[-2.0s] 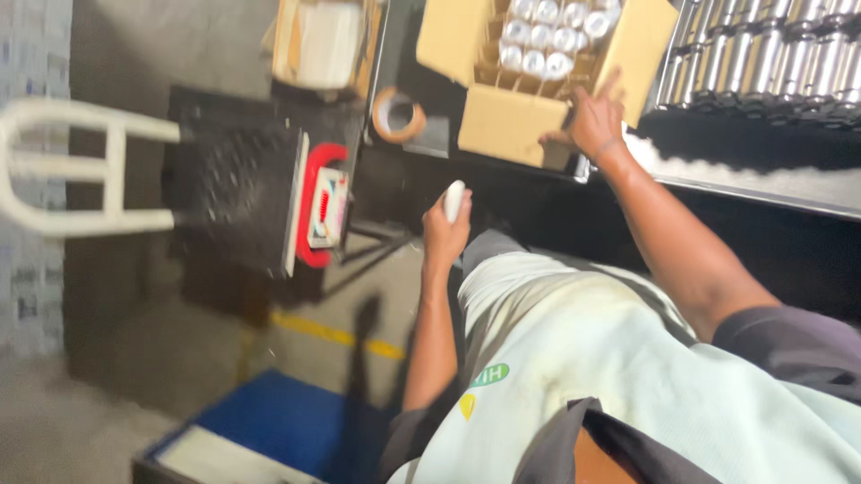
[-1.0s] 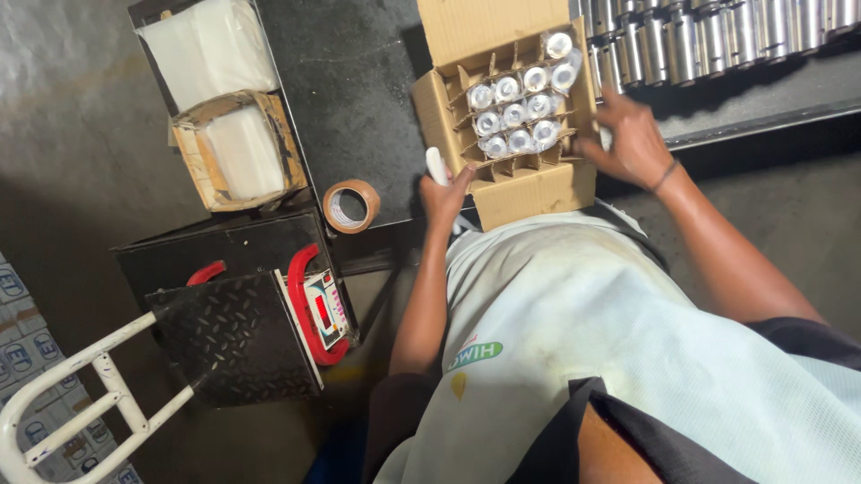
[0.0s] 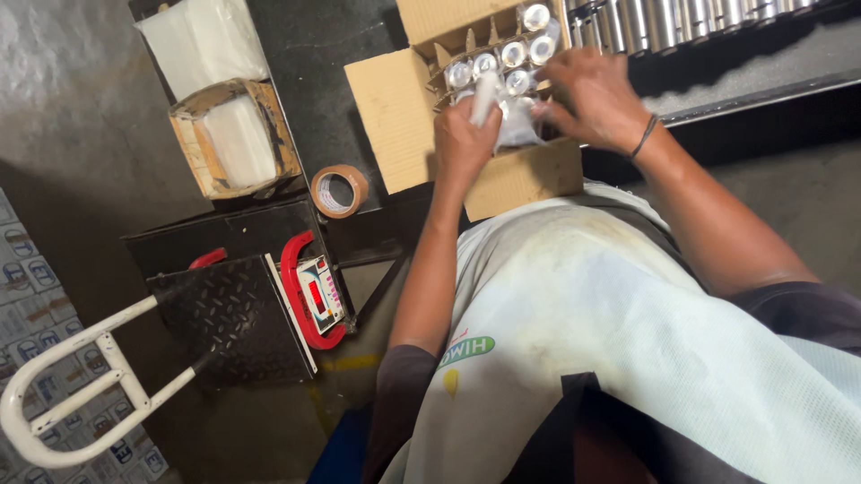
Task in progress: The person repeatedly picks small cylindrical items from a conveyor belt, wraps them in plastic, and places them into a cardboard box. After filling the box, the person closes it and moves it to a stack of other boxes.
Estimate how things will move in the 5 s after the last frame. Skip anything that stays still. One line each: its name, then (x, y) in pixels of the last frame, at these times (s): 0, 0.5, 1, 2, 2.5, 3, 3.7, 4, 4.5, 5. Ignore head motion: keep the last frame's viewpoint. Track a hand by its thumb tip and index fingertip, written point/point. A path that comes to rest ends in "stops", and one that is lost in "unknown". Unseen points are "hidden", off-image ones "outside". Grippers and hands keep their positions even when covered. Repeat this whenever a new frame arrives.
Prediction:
folded bundle of plastic bags: (482, 102) (478, 117) (496, 112) (462, 164) (496, 147) (477, 117) (486, 130) (430, 151) (496, 152) (446, 199)
shiny metal cylinder: hidden (665, 29) (606, 77) (488, 146) stops
clear plastic bag: (519, 124) (517, 120) (539, 112) (488, 146) stops
shiny metal cylinder: hidden hidden hidden hidden hidden (672, 37) (547, 147) (555, 139) (506, 119) (501, 136)
clear plastic bag: hidden hidden hidden hidden (530, 149) (520, 96) (527, 146) (465, 121) (468, 103) (494, 139)
left hand: (501, 115)/(491, 106) (497, 114)/(485, 116) (513, 108)/(504, 115) (457, 144)/(463, 128) (526, 131)/(518, 131) (496, 108)/(489, 109) (497, 115)/(502, 116) (446, 135)/(452, 135) (506, 150)/(498, 134) (428, 164)/(435, 172)
right hand: (535, 115)/(539, 84) (657, 38)/(683, 31) (641, 64)/(632, 91) (506, 152)/(510, 134) (534, 144)/(528, 102) (655, 14)/(658, 13) (547, 128)/(526, 146) (572, 118)/(545, 139) (519, 133)/(511, 104) (509, 150)/(488, 137)

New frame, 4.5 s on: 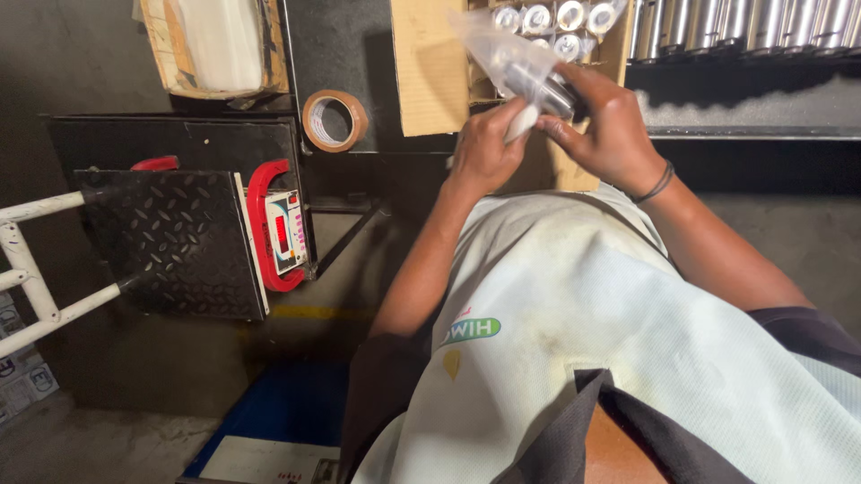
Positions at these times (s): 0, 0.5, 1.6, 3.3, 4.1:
folded bundle of plastic bags: (521, 122) (451, 161) (445, 163) (499, 98) (470, 151)
shiny metal cylinder: (545, 89) (528, 108) hidden hidden hidden
clear plastic bag: (509, 60) (521, 108) hidden hidden hidden
shiny metal cylinder: hidden hidden hidden (676, 58) (544, 122)
clear plastic bag: hidden hidden hidden (551, 91) (541, 122)
left hand: (533, 123)/(528, 104) (442, 118)/(447, 129) (444, 140)/(455, 128) (527, 102)/(513, 107) (482, 112)/(484, 112)
right hand: (554, 108)/(554, 74) (534, 124)/(513, 105) (471, 142)/(459, 106) (665, 63)/(666, 65) (535, 132)/(536, 107)

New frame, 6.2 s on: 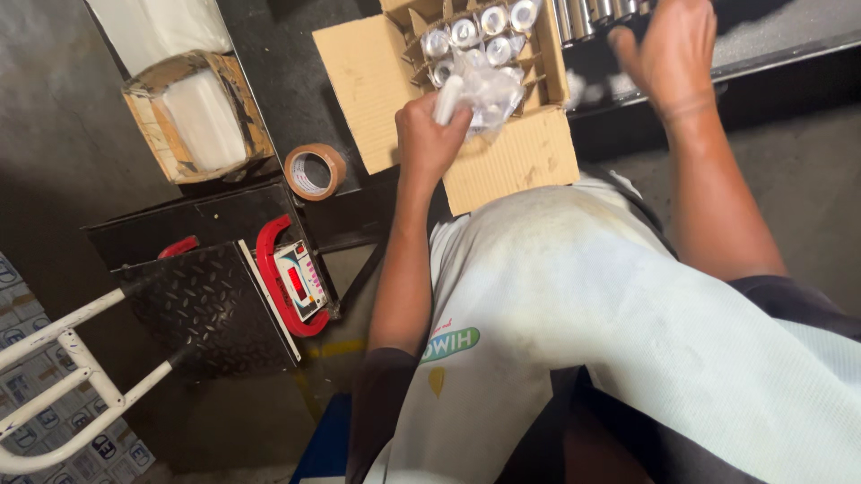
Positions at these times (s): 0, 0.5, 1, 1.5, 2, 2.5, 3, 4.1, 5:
folded bundle of plastic bags: (448, 101) (527, 112) (457, 157) (460, 155) (481, 85) (469, 92) (481, 110) (446, 138) (487, 107)
shiny metal cylinder: hidden (511, 84) (527, 117) (525, 110) stops
clear plastic bag: (490, 91) (472, 84) (527, 117) (525, 110) stops
shiny metal cylinder: hidden hidden hidden hidden hidden hidden (516, 88) hidden (442, 107)
clear plastic bag: hidden hidden hidden hidden (518, 113) (514, 85) (511, 96) hidden (442, 107)
clear plastic bag: hidden hidden hidden hidden hidden hidden hidden (489, 97) (470, 64)
left hand: (475, 101)/(464, 104) (525, 103)/(524, 92) (462, 117)/(466, 119) (467, 122)/(471, 107) (506, 89)/(503, 94) (487, 91)/(479, 91) (498, 91)/(503, 87) (457, 94)/(458, 92) (496, 107)/(495, 87)

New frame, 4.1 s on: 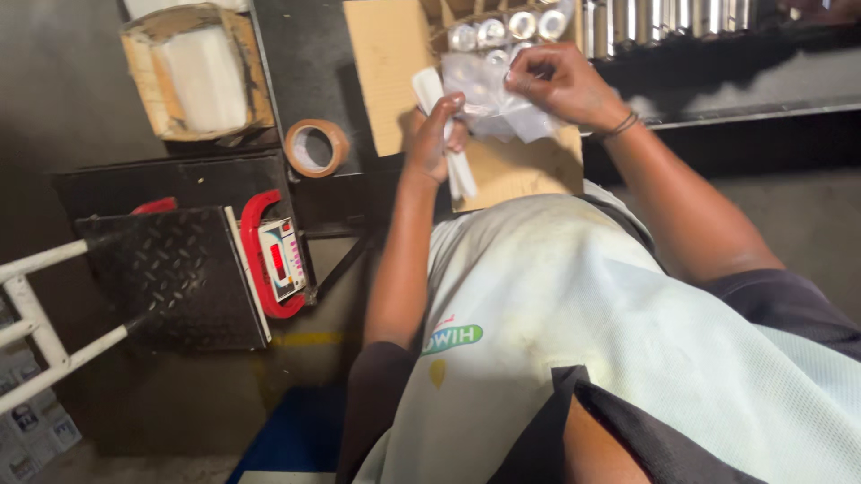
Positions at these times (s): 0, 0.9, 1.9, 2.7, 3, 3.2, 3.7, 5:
folded bundle of plastic bags: (445, 133) (492, 107) (451, 131) (475, 94) (500, 97) (461, 108) (444, 164) (474, 106)
shiny metal cylinder: hidden (525, 95) (443, 74) stops
clear plastic bag: (495, 97) (482, 61) (443, 74) stops
shiny metal cylinder: hidden hidden hidden (691, 28) (542, 90) (507, 94) (442, 36) (439, 49)
clear plastic bag: hidden hidden hidden (497, 73) (518, 57) (501, 95) (442, 36) (439, 49)
left hand: (463, 91)/(464, 90) (501, 108)/(502, 89) (441, 108)/(447, 88) (492, 90)/(480, 91) (516, 96)/(514, 83) (469, 71)/(474, 61) (440, 122)/(449, 113) (495, 101)/(488, 99)
right hand: (512, 86)/(519, 81) (553, 114)/(552, 90) (460, 105)/(461, 85) (671, 42)/(701, 28) (569, 102)/(563, 87) (514, 84)/(507, 65) (437, 53)/(431, 39) (669, 49)/(697, 48)

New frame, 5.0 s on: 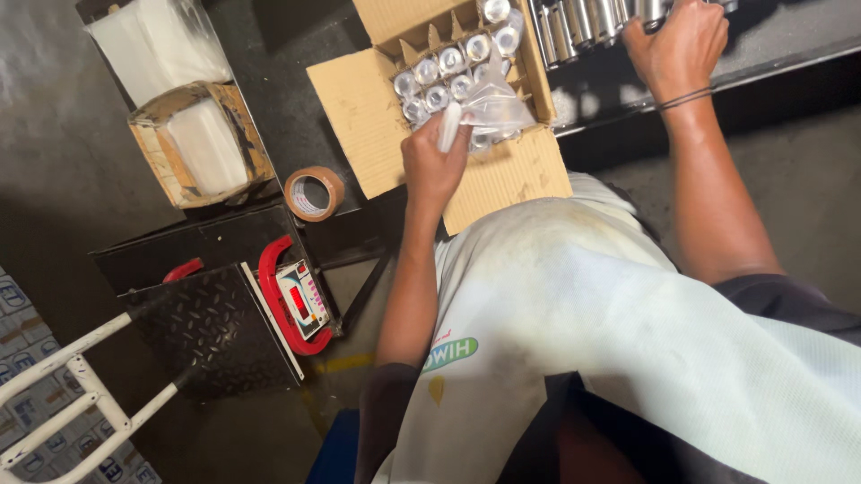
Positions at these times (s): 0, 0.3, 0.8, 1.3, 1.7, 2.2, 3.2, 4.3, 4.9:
folded bundle of plastic bags: (449, 128) (460, 117) (425, 175) (436, 156) (459, 109) (431, 111) (445, 171) (447, 105) (430, 153)
shiny metal cylinder: (654, 11) (525, 109) (470, 57) (397, 55) stops
clear plastic bag: (495, 102) (495, 81) (431, 52) (397, 55) stops
clear plastic bag: hidden hidden hidden hidden (481, 112) (473, 93) (424, 37) (421, 45) (421, 45)
clear plastic bag: hidden hidden hidden hidden hidden hidden hidden (479, 95) (448, 50)
left hand: (469, 120)/(463, 118) (485, 113)/(480, 108) (402, 130)/(413, 140) (424, 134)/(431, 115) (481, 103)/(470, 108) (451, 99)/(443, 112) (441, 139)/(448, 129) (461, 97)/(456, 101) (406, 101)/(418, 108)
right hand: (640, 28)/(669, 21) (560, 113)/(555, 102) (464, 78)/(470, 38) (454, 115)/(457, 105) (491, 121)/(486, 78) unknown

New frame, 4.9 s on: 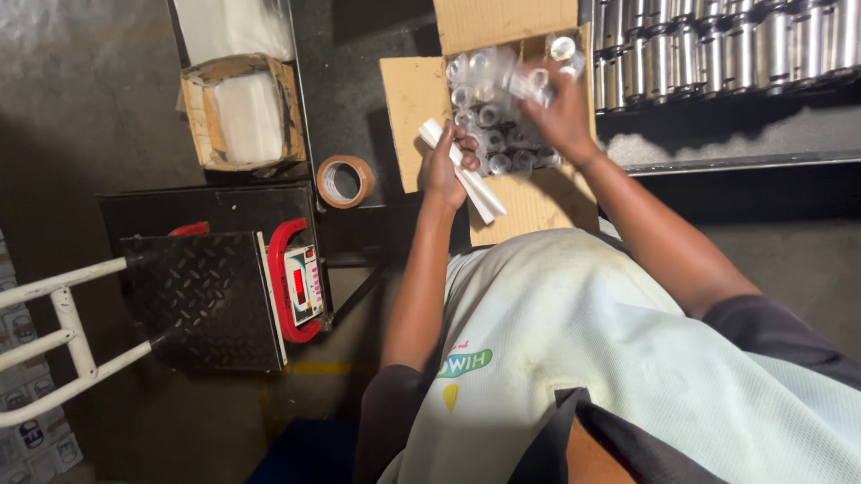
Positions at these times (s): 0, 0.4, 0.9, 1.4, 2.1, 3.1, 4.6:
folded bundle of plastic bags: (461, 169) (484, 187) (495, 128) (492, 133) (481, 174) (515, 152) (494, 190)
shiny metal cylinder: (529, 89) (507, 64) stops
shiny metal cylinder: hidden hidden hidden (682, 14) (551, 82) (534, 62) (534, 62)
clear plastic bag: hidden hidden (540, 154) (542, 125) (526, 70) (534, 62) (534, 62)
clear plastic bag: hidden hidden hidden hidden hidden (539, 155) (560, 115)
left hand: (451, 117)/(461, 126) (491, 163)/(498, 153) (519, 132)/(510, 131) (511, 133)/(496, 139) (477, 126)/(484, 136) (528, 151)/(520, 145) (509, 172)/(512, 161)
right hand: (510, 90)/(515, 70) (525, 78)/(503, 39) (562, 142)/(580, 120) (670, 21)/(700, 16) (541, 88)/(555, 66) (537, 175)/(537, 144) (558, 159)/(555, 136)

